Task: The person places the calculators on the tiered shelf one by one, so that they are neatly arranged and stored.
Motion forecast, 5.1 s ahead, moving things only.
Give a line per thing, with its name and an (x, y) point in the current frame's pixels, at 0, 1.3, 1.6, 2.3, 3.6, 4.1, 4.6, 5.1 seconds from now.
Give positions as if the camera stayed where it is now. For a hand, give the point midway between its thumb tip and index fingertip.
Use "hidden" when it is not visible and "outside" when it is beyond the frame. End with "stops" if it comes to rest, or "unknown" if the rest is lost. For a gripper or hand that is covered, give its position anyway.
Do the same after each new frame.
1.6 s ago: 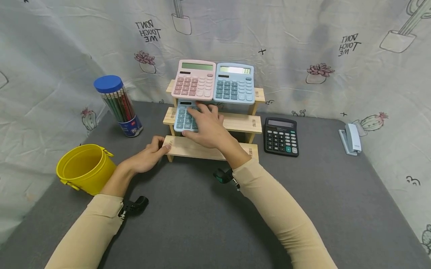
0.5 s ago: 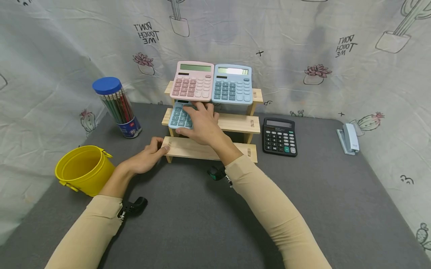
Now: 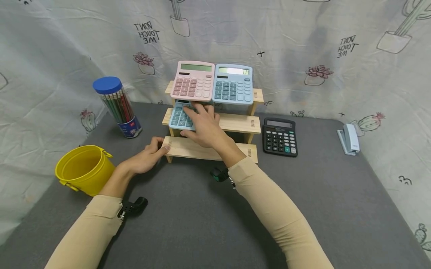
right hand: (179, 119) (193, 135) (209, 144) (243, 148) (270, 133) (269, 131) (267, 132) (272, 133)

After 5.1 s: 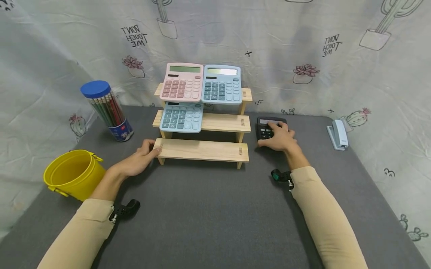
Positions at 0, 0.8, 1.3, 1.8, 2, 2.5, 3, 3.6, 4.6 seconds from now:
black calculator: (272, 132) (278, 128) (268, 133) (253, 133) (249, 132) (238, 132) (228, 129) (223, 125) (219, 121)
right hand: (263, 131) (271, 132) (262, 139) (246, 141) (241, 140) (229, 141) (219, 137) (209, 130) (211, 127)

